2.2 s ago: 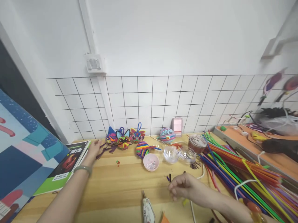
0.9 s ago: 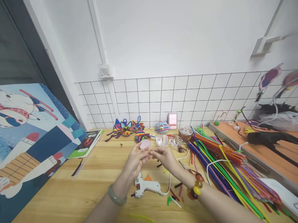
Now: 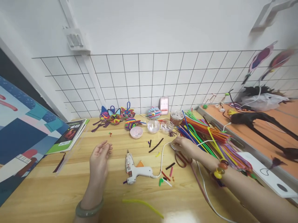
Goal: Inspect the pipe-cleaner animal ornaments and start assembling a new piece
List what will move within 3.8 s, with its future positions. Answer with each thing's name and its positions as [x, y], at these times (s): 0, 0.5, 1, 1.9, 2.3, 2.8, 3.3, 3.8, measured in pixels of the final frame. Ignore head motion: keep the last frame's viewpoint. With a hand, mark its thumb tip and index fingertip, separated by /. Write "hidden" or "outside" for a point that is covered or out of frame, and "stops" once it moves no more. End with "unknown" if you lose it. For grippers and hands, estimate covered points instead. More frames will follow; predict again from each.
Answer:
white hot glue gun: [136, 170] [136, 170] [136, 170] [157, 138] [163, 135] [163, 135] [163, 135] [161, 135]
left hand: [110, 144]/[107, 142] [103, 152]/[100, 148] [109, 154]/[105, 151] [108, 156]/[105, 153] [114, 154]/[111, 151] [118, 154]/[115, 151] [127, 161]/[126, 160] [134, 177]/[133, 175]
right hand: [175, 145]/[174, 147] [169, 160]/[169, 165] [156, 171]/[155, 171] [154, 149]/[154, 151] [162, 145]/[162, 147] [162, 146]/[162, 146] [159, 152]/[161, 149] [159, 149]/[163, 151]

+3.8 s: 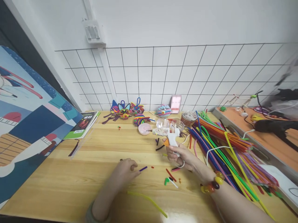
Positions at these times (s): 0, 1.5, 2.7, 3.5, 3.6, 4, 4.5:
white hot glue gun: [169, 134] [164, 139] [175, 138] [153, 155] [152, 154] [154, 155] [154, 155]
short purple pipe cleaner: [142, 169] [142, 169] [142, 169] [134, 166] [129, 158] [140, 150] [152, 135]
left hand: [140, 171]/[140, 170] [151, 140]/[151, 142] [136, 145]/[135, 147] [130, 168]/[131, 172] [125, 160]/[126, 165] [139, 151]/[144, 152] [150, 136]/[153, 140]
right hand: [169, 148]/[172, 150] [159, 154]/[163, 153] [171, 150]/[174, 153] [158, 159]/[155, 150] [158, 159]/[154, 150] [158, 154]/[154, 145] [161, 138]/[158, 137]

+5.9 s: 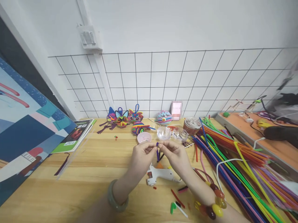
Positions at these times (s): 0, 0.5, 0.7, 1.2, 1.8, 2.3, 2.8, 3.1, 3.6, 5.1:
short purple pipe cleaner: [158, 152] [156, 155] [156, 156] [158, 153] [158, 151] [156, 145] [158, 148] [157, 150] [153, 161] [158, 155]
left hand: [158, 148]/[160, 146] [158, 144]/[158, 149] [157, 144]/[158, 148] [158, 147]/[160, 151] [159, 147]/[160, 151] [157, 142]/[157, 144] [159, 144]/[159, 147] [159, 148]/[157, 153] [155, 160]/[154, 164] [159, 155]/[155, 160]
right hand: [159, 145]/[156, 145] [160, 148]/[154, 144] [160, 148]/[156, 147] [161, 148]/[158, 149] [161, 148]/[157, 150] [160, 150]/[153, 142] [161, 150]/[155, 146] [162, 151]/[156, 152] [157, 160]/[156, 163] [159, 157]/[152, 154]

